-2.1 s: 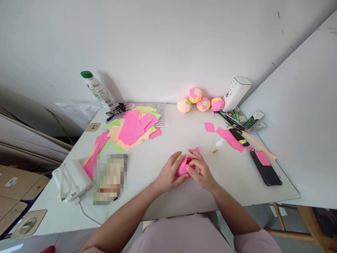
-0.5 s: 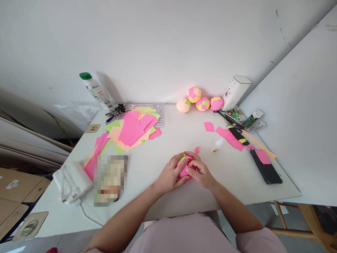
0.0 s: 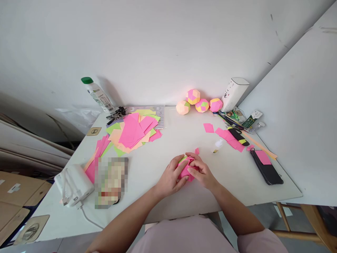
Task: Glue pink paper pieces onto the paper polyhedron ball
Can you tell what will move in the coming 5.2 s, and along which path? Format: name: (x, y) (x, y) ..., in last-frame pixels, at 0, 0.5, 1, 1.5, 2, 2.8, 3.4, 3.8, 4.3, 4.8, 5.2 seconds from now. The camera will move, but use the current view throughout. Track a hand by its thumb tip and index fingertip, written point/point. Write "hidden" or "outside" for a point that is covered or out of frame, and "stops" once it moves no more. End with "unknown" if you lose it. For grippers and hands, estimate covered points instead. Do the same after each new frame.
unfinished pink paper polyhedron ball: (186, 169) (187, 169) (187, 169) (178, 160) (177, 158) (184, 162) (180, 161) (173, 161) (176, 164) (182, 164) (183, 165)
small pink paper diamond: (197, 151) (197, 151) (197, 151) (197, 151) (199, 150) (199, 154) (197, 154) (192, 156) (190, 159) (195, 156) (195, 157)
left hand: (187, 176)/(190, 160) (188, 177)/(190, 161) (189, 180)/(191, 160) (181, 167)/(179, 150) (180, 164)/(178, 148) (186, 172)/(185, 157) (180, 168)/(179, 154) (167, 169)/(170, 149) (178, 173)/(180, 154) (184, 175)/(179, 157) (186, 178)/(183, 155)
right hand: (188, 168)/(189, 172) (189, 167)/(190, 171) (189, 166)/(190, 170) (201, 153)/(201, 153) (199, 151)/(198, 151) (198, 155)/(197, 153) (197, 152)/(198, 150) (194, 156)/(194, 152) (192, 158)/(192, 155) (198, 155)/(198, 153) (197, 155)/(198, 154)

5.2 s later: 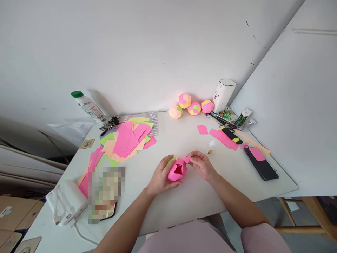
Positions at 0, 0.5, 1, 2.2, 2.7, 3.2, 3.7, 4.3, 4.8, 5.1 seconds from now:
unfinished pink paper polyhedron ball: (177, 169) (178, 170) (177, 169) (172, 167) (170, 167) (170, 167) (173, 167) (175, 169) stops
small pink paper diamond: (187, 160) (189, 161) (193, 156) (176, 169) (172, 169) (171, 176) (187, 158) (192, 155) stops
left hand: (181, 182)/(176, 159) (183, 181)/(178, 160) (181, 178)/(174, 158) (179, 171)/(170, 157) (173, 168)/(167, 156) (174, 168)/(166, 155) (179, 173)/(169, 155) (178, 174)/(172, 156) (173, 169)/(173, 161) (174, 171)/(176, 175)
right hand: (190, 158)/(191, 156) (191, 157)/(190, 156) (190, 159)/(192, 155) (182, 173)/(176, 175) (178, 176)/(168, 173) (176, 175)/(174, 177) (189, 159)/(191, 159) (193, 155)/(193, 154) (182, 168)/(178, 155) (181, 170)/(175, 158)

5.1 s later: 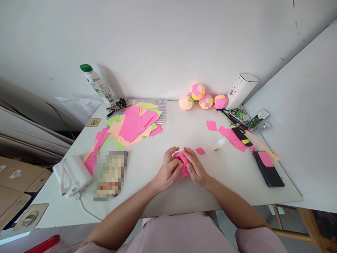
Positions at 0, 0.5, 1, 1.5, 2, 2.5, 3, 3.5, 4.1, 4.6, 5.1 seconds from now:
right hand: (187, 164)/(183, 152) (186, 165)/(181, 152) (186, 164)/(183, 152) (188, 165)/(183, 165) (189, 165)/(185, 168) (188, 165)/(184, 167) (189, 166)/(186, 171) stops

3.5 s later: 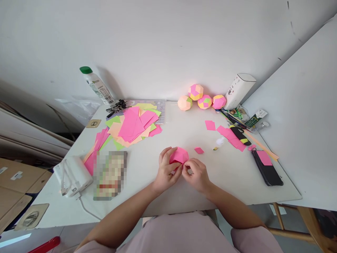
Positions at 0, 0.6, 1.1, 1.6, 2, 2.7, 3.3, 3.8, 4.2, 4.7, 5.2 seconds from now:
unfinished pink paper polyhedron ball: (179, 159) (178, 160) (178, 159) (179, 161) (180, 163) (181, 164) (181, 168) (173, 156) stops
left hand: (180, 165)/(182, 169) (180, 165)/(180, 171) (179, 165)/(179, 172) (179, 166)/(181, 172) (176, 161)/(178, 170) (179, 162)/(178, 173) (177, 169)/(178, 177) (173, 160)/(175, 166) stops
right hand: (187, 165)/(185, 170) (186, 166)/(184, 170) (186, 166)/(184, 170) (186, 166)/(183, 171) (188, 160)/(186, 159) (177, 171)/(182, 153) (184, 170)/(180, 173) (180, 159)/(180, 163) stops

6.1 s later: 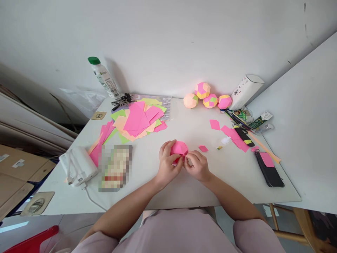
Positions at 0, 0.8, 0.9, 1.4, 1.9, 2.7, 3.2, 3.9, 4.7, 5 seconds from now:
unfinished pink paper polyhedron ball: (179, 153) (180, 152) (180, 151) (181, 153) (184, 156) (182, 158) (181, 158) (188, 164) stops
small glue bottle with white nozzle: (224, 142) (224, 142) (224, 142) (224, 142) (224, 142) (224, 142) (224, 142) (224, 142) (210, 142) (205, 149)
right hand: (188, 157)/(185, 160) (187, 156)/(185, 148) (187, 156)/(186, 149) (188, 152)/(185, 146) (187, 155)/(187, 149) (184, 161)/(181, 149) (186, 156)/(183, 148) (232, 146)/(238, 140) (206, 149)/(210, 138) (204, 150)/(208, 146)

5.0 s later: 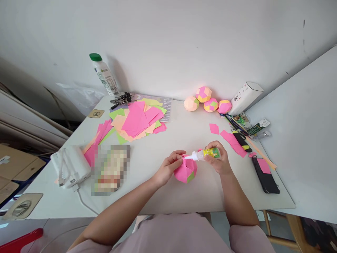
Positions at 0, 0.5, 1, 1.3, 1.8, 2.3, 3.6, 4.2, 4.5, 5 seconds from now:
small glue bottle with white nozzle: (205, 154) (204, 157) (204, 157) (204, 158) (205, 158) (205, 160) stops
left hand: (184, 158)/(183, 166) (185, 160)/(183, 168) (187, 162)/(184, 169) (187, 162)/(185, 170) (187, 163)/(185, 170) stops
right hand: (204, 155)/(208, 151) (203, 155)/(208, 152) (204, 155)/(208, 151) (204, 155)/(208, 152) (204, 156)/(209, 153) (204, 157)/(209, 154) (203, 163)/(209, 157) stops

